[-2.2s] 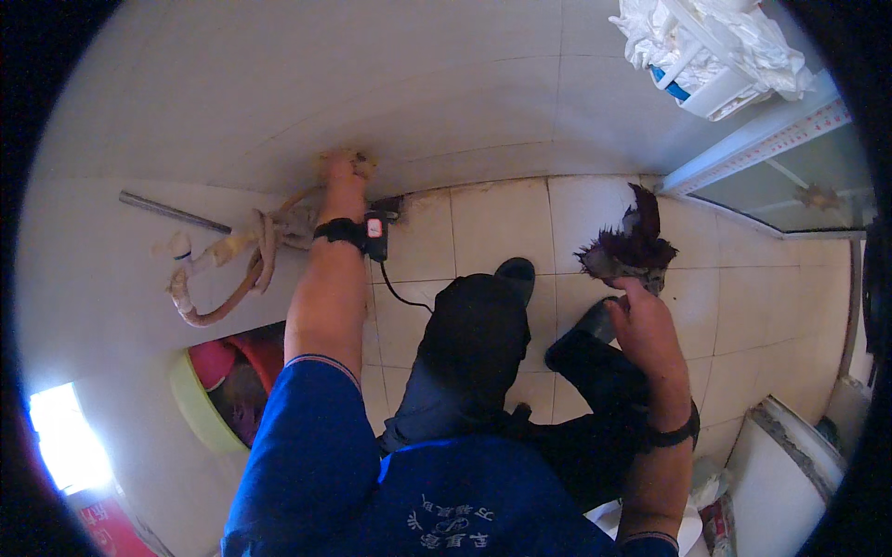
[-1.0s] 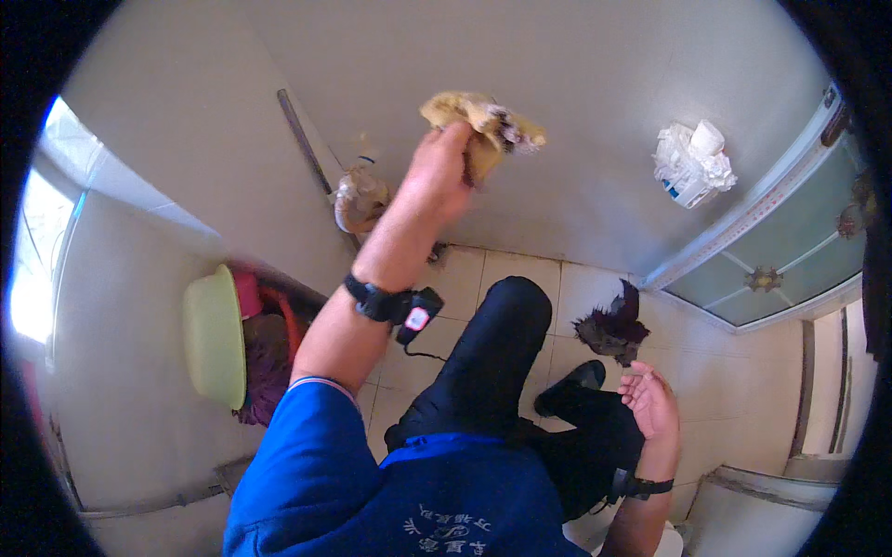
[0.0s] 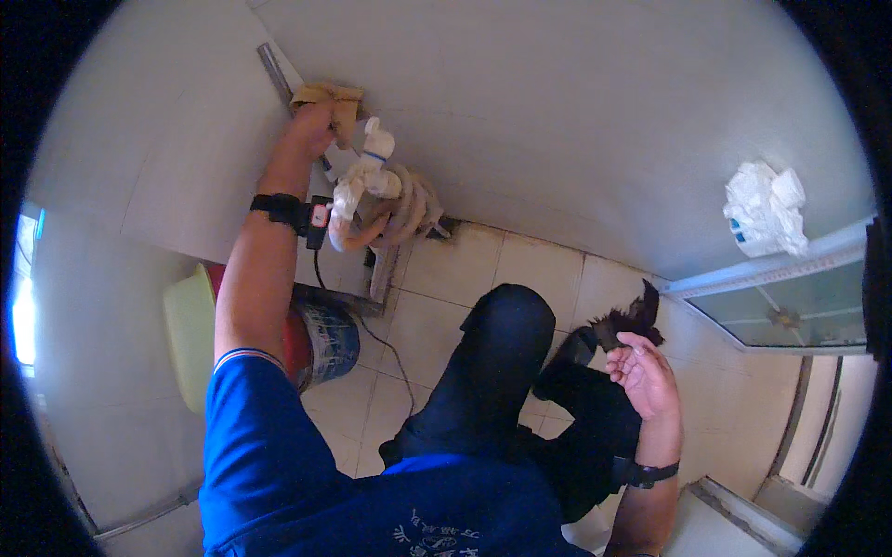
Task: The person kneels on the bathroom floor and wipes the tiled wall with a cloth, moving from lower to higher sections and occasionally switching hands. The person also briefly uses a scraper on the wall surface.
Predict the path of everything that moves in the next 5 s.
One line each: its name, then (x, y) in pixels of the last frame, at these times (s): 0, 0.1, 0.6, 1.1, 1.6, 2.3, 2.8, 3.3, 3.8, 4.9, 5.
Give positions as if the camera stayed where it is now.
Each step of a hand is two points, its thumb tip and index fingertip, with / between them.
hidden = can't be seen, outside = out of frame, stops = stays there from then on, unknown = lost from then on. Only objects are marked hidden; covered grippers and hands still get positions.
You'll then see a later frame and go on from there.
yellow cleaning cloth: (332, 103) (334, 105) (323, 78) (285, 12) (330, 53) outside (377, 103) outside (421, 94) outside outside
small dark scraper: (609, 336) (589, 340) (594, 354) (579, 353) (572, 346) hidden hidden hidden hidden hidden hidden
left hand: (337, 103)/(343, 101) (345, 109)/(349, 107) (317, 68)/(321, 65) (310, 33)/(307, 27) (346, 78)/(339, 76) outside/(286, 3) (380, 102)/(374, 105) outside (417, 95)/(407, 99) outside outside
right hand: (641, 345)/(623, 336) (629, 326)/(612, 318) (627, 331)/(610, 324) (599, 337)/(584, 331) (586, 332)/(574, 328) (572, 333)/(561, 329) (571, 337)/(562, 334) (563, 335)/(554, 334) (560, 337)/(552, 337) (554, 339)/(547, 337) (552, 337)/(546, 336)

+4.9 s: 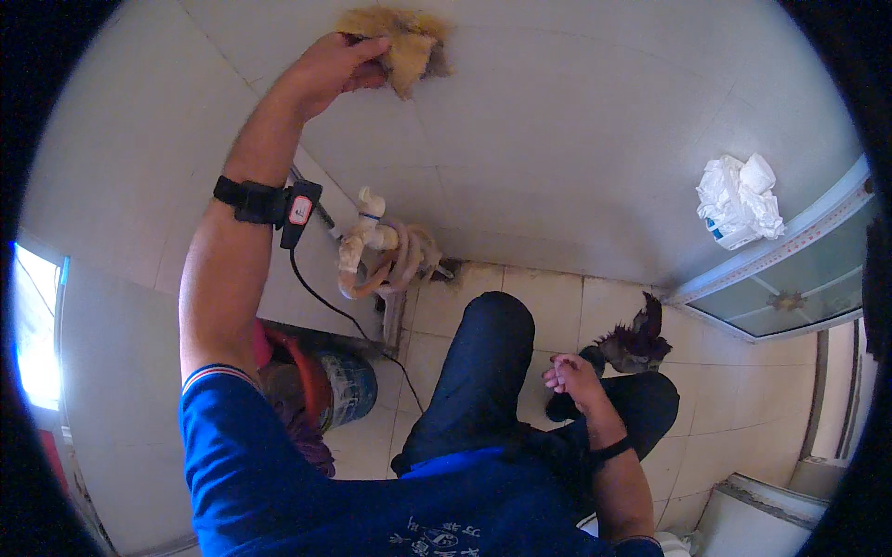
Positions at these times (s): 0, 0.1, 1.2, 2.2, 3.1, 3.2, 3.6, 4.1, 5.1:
yellow cleaning cloth: (404, 45) (414, 50) (379, 33) (417, 39) (481, 134) (493, 89) (508, 53) (513, 156) (550, 186)
small dark scraper: hidden hidden (550, 371) (543, 376) (547, 373) (545, 374) (548, 375) (550, 376) (571, 364)
left hand: (389, 38)/(391, 45) (402, 45)/(402, 49) (376, 37)/(368, 43) (415, 35)/(414, 31) (486, 134)/(472, 131) (496, 92)/(475, 88) (513, 58)/(492, 53) (520, 158)/(503, 152) (547, 196)/(531, 185)
right hand: (557, 362)/(551, 361) (555, 360)/(549, 360) (549, 374)/(554, 365) (537, 381)/(545, 370) (541, 381)/(549, 372) (541, 382)/(548, 372) (542, 381)/(551, 372) (545, 381)/(553, 373) (564, 368)/(569, 353)

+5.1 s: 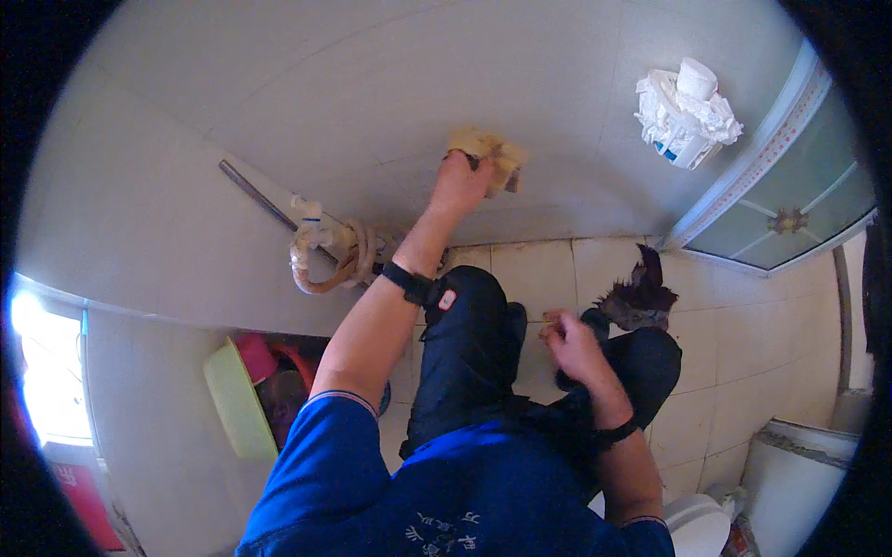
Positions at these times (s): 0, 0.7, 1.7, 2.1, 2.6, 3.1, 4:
yellow cleaning cloth: (491, 155) (558, 187) (493, 162) outside (532, 125) (537, 90) (547, 6)
left hand: (488, 165)/(473, 158) (529, 227)/(513, 204) (586, 318)/(584, 300) (585, 316)/(586, 298) (428, 274)/(490, 223) (427, 299)/(480, 285) (581, 334)/(581, 325)
right hand: (543, 332)/(549, 316) (583, 180)/(582, 162) (511, 174)/(500, 159) (527, 5)/outside (546, 133)/(542, 113) unknown

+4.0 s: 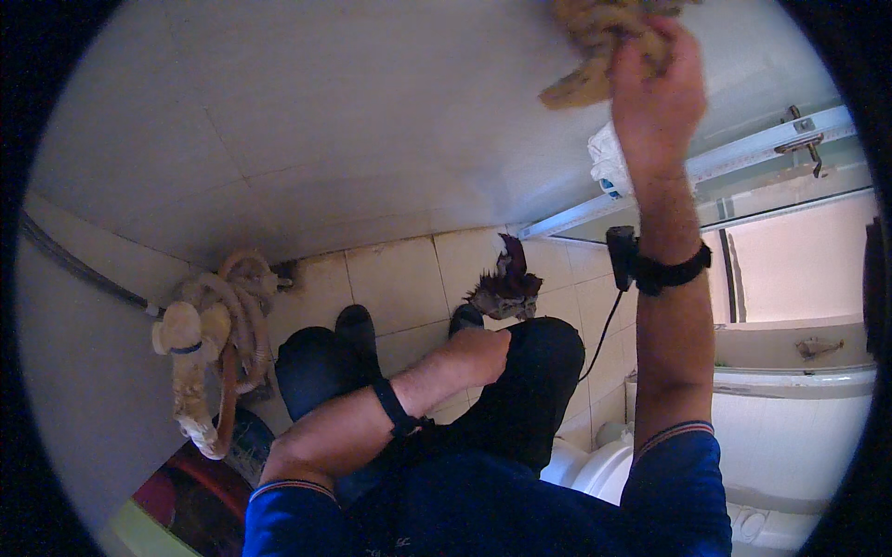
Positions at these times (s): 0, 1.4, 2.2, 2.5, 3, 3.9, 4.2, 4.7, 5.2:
yellow cleaning cloth: (606, 35) (542, 109) (595, 84) (548, 137) (585, 101) (673, 86) (706, 104) (675, 121) (679, 130)
right hand: (616, 44)/(641, 22) (548, 121)/(564, 104) (577, 111)/(621, 90) (538, 153)/(574, 131) (591, 125)/(628, 97) (688, 96)/(695, 92) (707, 118)/(702, 112) (660, 146)/(660, 142) (654, 145)/(657, 145)

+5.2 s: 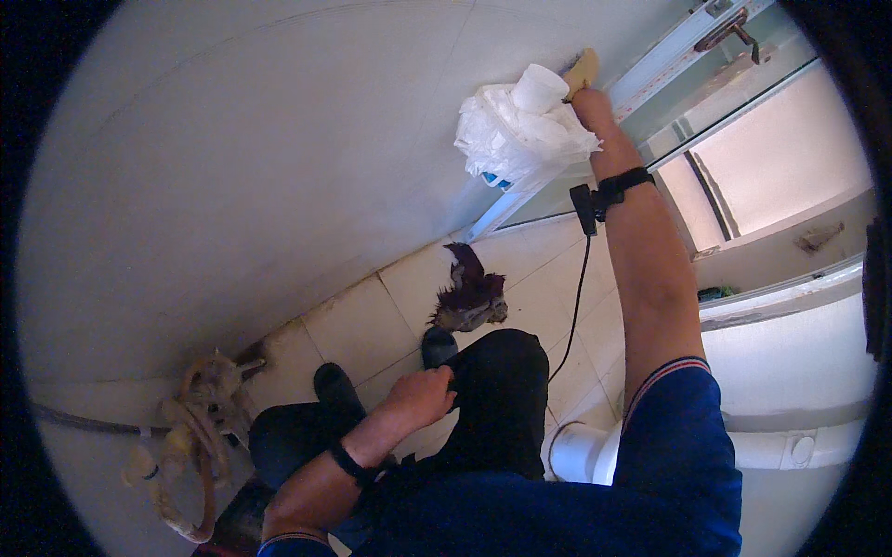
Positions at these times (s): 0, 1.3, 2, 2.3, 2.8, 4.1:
yellow cleaning cloth: (581, 71) (415, 144) (452, 72) (513, 38) (455, 249) hidden
left hand: (452, 395)/(443, 381) (451, 381)/(442, 368) (450, 379)/(441, 365) (451, 379)/(442, 365) (431, 355)/(425, 334) unknown
right hand: (559, 99)/(564, 98) (410, 151)/(418, 138) (445, 79)/(463, 66) (522, 41)/(533, 36) (457, 246)/(469, 221) (474, 331)/(465, 326)

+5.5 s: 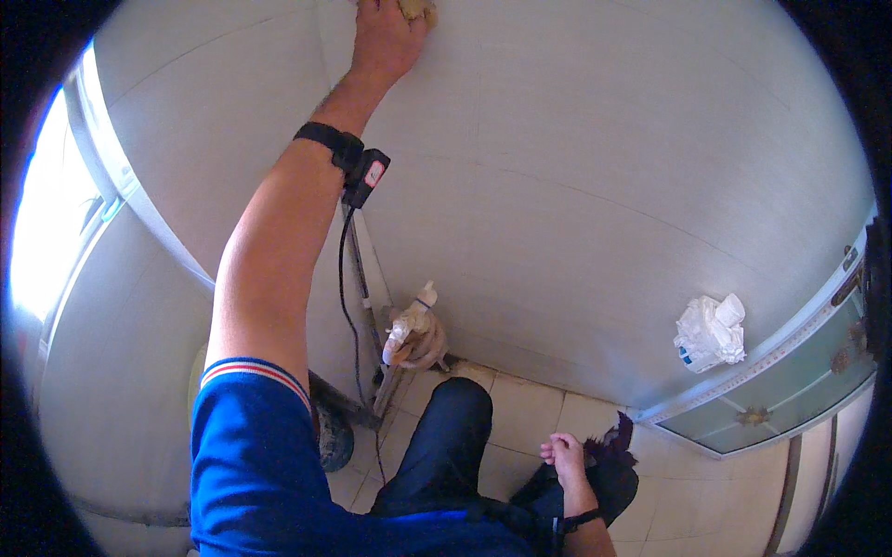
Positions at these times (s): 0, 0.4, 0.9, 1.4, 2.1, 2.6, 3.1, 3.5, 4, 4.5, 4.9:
yellow cleaning cloth: (415, 10) (344, 14) (532, 24) (457, 59) (451, 99) (389, 132) (508, 123) (487, 20) (646, 29) (778, 136) (638, 87)
left hand: (421, 8)/outside (367, 14)/outside (533, 36)/outside (468, 100)/(460, 51) (475, 132)/(441, 74) (406, 141)/(373, 112) (521, 158)/(514, 100) (496, 45)/outside (651, 75)/(663, 24) (765, 157)/(783, 135) (635, 130)/(656, 89)
right hand: (555, 438)/(550, 437) (550, 444)/(547, 442) (533, 443)/(532, 443) (540, 450)/(538, 451) (533, 452)/(532, 451) (533, 456)/(533, 454) (529, 454)/(531, 453) (527, 453)/(530, 453) (534, 456)/(536, 456) (535, 460)/(539, 459) (538, 462)/(541, 461)

